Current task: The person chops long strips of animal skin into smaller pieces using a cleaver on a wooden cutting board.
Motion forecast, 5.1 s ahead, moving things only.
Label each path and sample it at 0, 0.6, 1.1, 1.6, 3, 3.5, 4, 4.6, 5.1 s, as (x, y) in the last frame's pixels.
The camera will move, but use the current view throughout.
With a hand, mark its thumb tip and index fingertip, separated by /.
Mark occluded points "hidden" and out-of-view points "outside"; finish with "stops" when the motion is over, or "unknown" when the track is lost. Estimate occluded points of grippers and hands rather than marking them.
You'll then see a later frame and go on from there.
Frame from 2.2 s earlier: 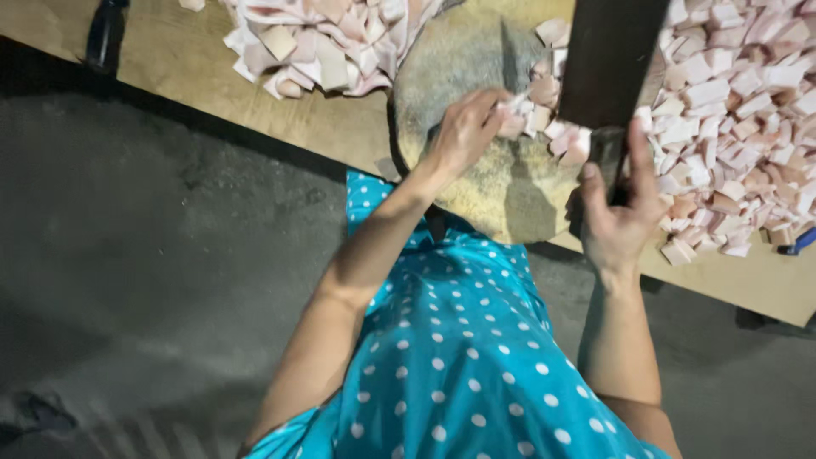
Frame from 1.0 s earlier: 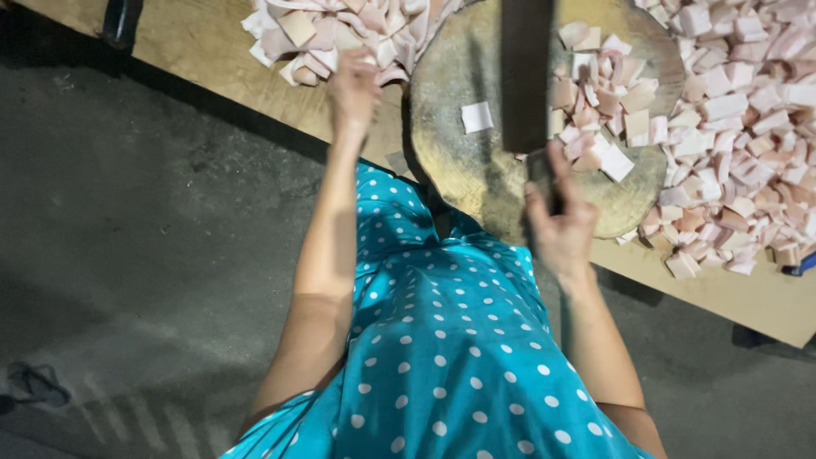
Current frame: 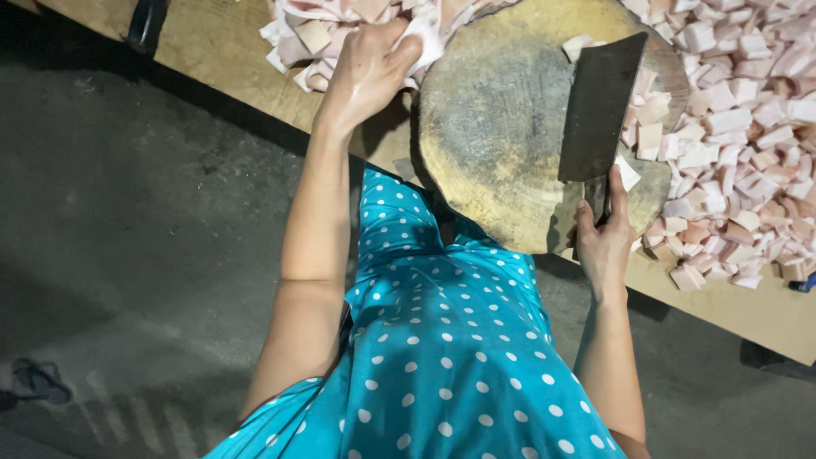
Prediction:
metal cleaver: (599, 117) (604, 116) (602, 117) (515, 76) (601, 130) (664, 144) (550, 117) (637, 126) (589, 106)
long curled skin strip: (425, 38) (517, 41) (505, 108) (513, 99) (618, 48) (584, 37) (551, 25) (537, 128) (523, 128)
left hand: (404, 38)/(389, 58) (466, 43)/(488, 21) (450, 132)/(446, 87) (468, 77)/(466, 79) (579, 33)/(603, 29) unknown
right hand: (583, 204)/(617, 168) (588, 204)/(625, 166) (585, 204)/(621, 171) (518, 163)/(538, 122) (581, 227)/(616, 193) (614, 231)/(657, 203) (547, 205)/(568, 168) (614, 213)/(650, 180) (583, 191)/(605, 153)

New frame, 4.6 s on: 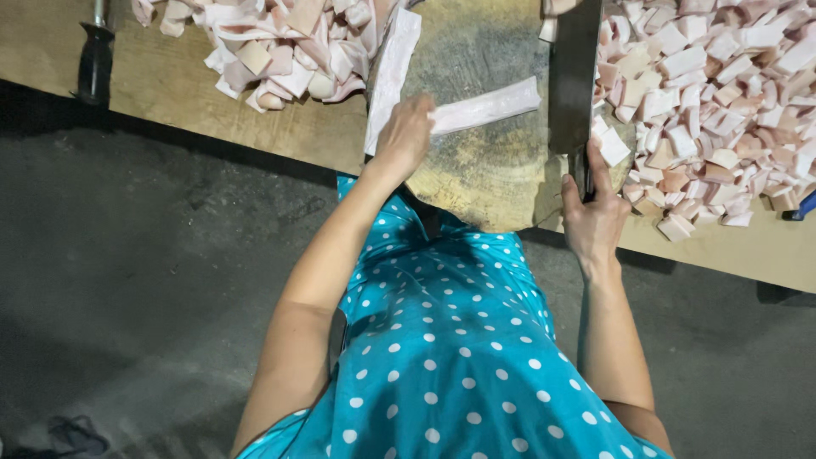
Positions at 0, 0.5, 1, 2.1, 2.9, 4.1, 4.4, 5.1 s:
metal cleaver: (574, 87) (524, 76) (547, 62) (521, 80) (555, 67) (537, 67) (465, 79) (471, 110)
long curled skin strip: (482, 107) (470, 110) (477, 107) (467, 108) (462, 112) (465, 112) (456, 118) hidden
left hand: (437, 128)/(431, 110) (423, 113)/(418, 104) (434, 112)/(433, 104) (429, 111)/(428, 98) (437, 110)/(437, 102) (450, 110)/(451, 104) (451, 112)/(448, 108) (392, 129)/(372, 127)
right hand: (570, 178)/(598, 139) (537, 162)/(550, 120) (546, 158)/(562, 123) (536, 168)/(552, 127) (560, 153)/(585, 111) (543, 161)/(572, 120) (487, 178)/(495, 136) (499, 199)/(513, 163)

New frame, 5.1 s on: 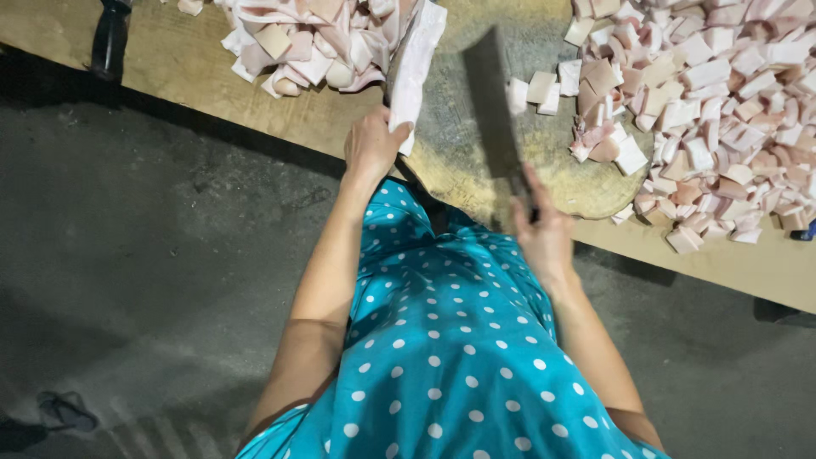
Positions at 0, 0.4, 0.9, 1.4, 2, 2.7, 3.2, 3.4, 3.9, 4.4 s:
metal cleaver: (495, 108) (587, 93) (582, 94) (529, 67) (503, 67) (502, 63) (487, 69) (529, 55) (487, 66) (460, 71)
long white skin strip: (413, 74) (502, 21) (484, 97) (462, 100) (448, 107) (449, 102) (453, 106) (459, 102) (455, 103) (454, 111)
left hand: (411, 122)/(391, 120) (497, 5)/outside (437, 106)/(436, 97) (422, 112)/(417, 102) (417, 112)/(410, 99) (426, 110)/(420, 99) (439, 105)/(431, 94) (444, 105)/(437, 94) (451, 101)/(447, 93) (448, 94)/(445, 86)
right hand: (516, 200)/(533, 164) (579, 187)/(608, 154) (573, 184)/(600, 149) (533, 153)/(552, 110) (516, 154)/(531, 110) (520, 153)/(536, 108) (503, 162)/(518, 122) (536, 139)/(558, 100) (510, 159)/(523, 112) (481, 166)/(491, 123)

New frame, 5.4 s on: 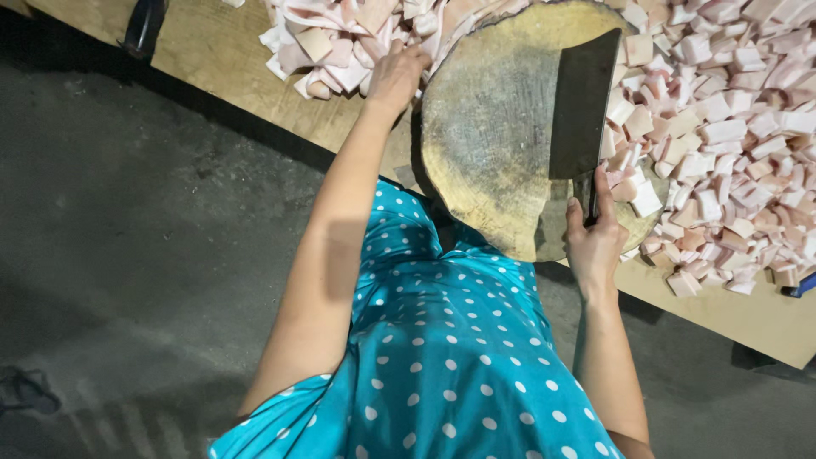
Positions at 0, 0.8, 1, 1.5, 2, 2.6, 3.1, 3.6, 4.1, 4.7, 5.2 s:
metal cleaver: (584, 115) (592, 116) (581, 117) (558, 101) (611, 105) (582, 107) (537, 105) (508, 107) (599, 104) (589, 102) (531, 116)
blotchy pale skin strip: hidden (510, 112) (501, 130) (515, 133) (505, 137) (495, 136) (480, 130) (473, 138) (493, 136) (492, 128) (485, 136)
left hand: (414, 69)/(428, 57) (475, 102)/(467, 77) (471, 138)/(466, 123) (502, 151)/(495, 136) (489, 146)/(482, 134) (479, 142)/(472, 129) (463, 140)/(456, 127) (468, 142)/(459, 131) (478, 136)/(469, 123) (482, 132)/(473, 120) (482, 134)/(476, 123)
right hand: (573, 203)/(603, 168) (575, 207)/(609, 169) (569, 204)/(597, 166) (549, 195)/(567, 160) (601, 184)/(640, 153) (576, 194)/(609, 157) (545, 190)/(562, 153) (523, 196)/(544, 160) (588, 188)/(625, 151) (571, 193)/(600, 151) (544, 208)/(562, 166)

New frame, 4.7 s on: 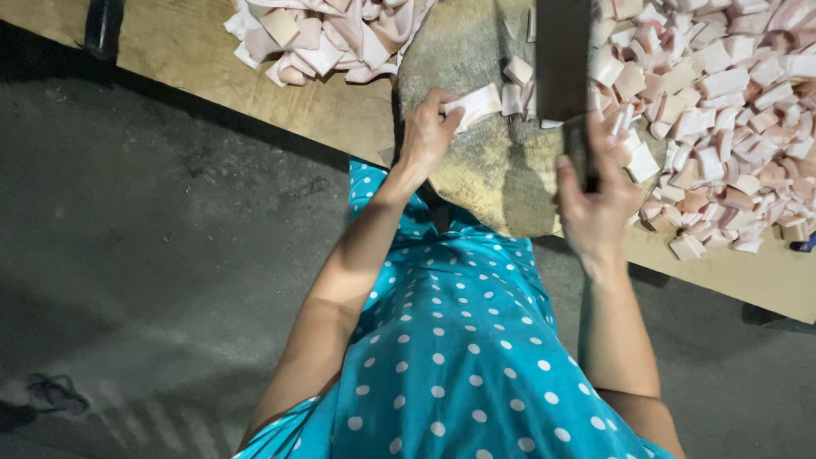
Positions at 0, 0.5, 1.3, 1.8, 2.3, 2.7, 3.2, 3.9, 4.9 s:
metal cleaver: (562, 69) (505, 90) (515, 80) (487, 97) (563, 86) (565, 89) (583, 56) (496, 65) (578, 68)
blotchy pale skin strip: (471, 106) (464, 115) (456, 121) hidden hidden hidden hidden hidden hidden
flat white skin strip: hidden hidden hidden hidden outside (495, 80) (465, 96) (463, 100) (469, 108)
left hand: (460, 111)/(449, 99) (460, 112)/(454, 101) (449, 121)/(447, 105) outside outside (455, 98)/(456, 95) (421, 103)/(419, 92) (425, 108)/(422, 98) (452, 109)/(452, 98)
right hand: (552, 168)/(578, 121) (526, 185)/(542, 140) (524, 181)/(547, 138) (514, 194)/(525, 154) (559, 186)/(587, 141) (561, 180)/(590, 136) (569, 149)/(606, 119) (524, 156)/(541, 122) (564, 168)/(596, 131)

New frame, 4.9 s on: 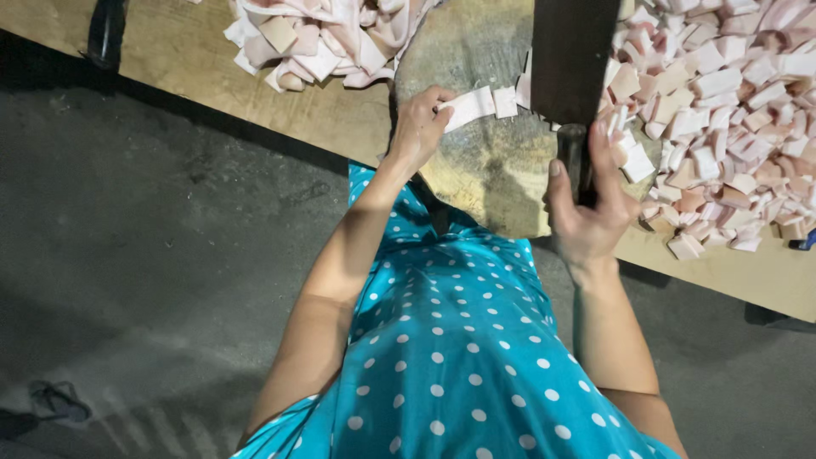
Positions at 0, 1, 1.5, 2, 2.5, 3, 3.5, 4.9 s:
metal cleaver: (573, 69) (468, 90) (438, 109) (554, 98) (560, 101) (564, 102) (549, 109) (500, 92)
flat white skin strip: (465, 108) (449, 126) (461, 111) hidden hidden hidden hidden hidden
short pink-tipped skin strip: hidden hidden hidden hidden (340, 41) (494, 139) (472, 113) (446, 122)
left hand: (449, 109)/(449, 99) (449, 123)/(448, 114) (353, 70)/(358, 50) (370, 65)/(376, 52) (353, 60)/(357, 49) (435, 93)/(429, 67) (444, 122)/(443, 114) (419, 117)/(420, 113)
right hand: (560, 168)/(591, 131) (492, 180)/(502, 133) (470, 202)/(475, 163) (555, 190)/(579, 154) (557, 191)/(584, 152) (561, 193)/(588, 153) (547, 201)/(570, 161) (522, 178)/(538, 138)

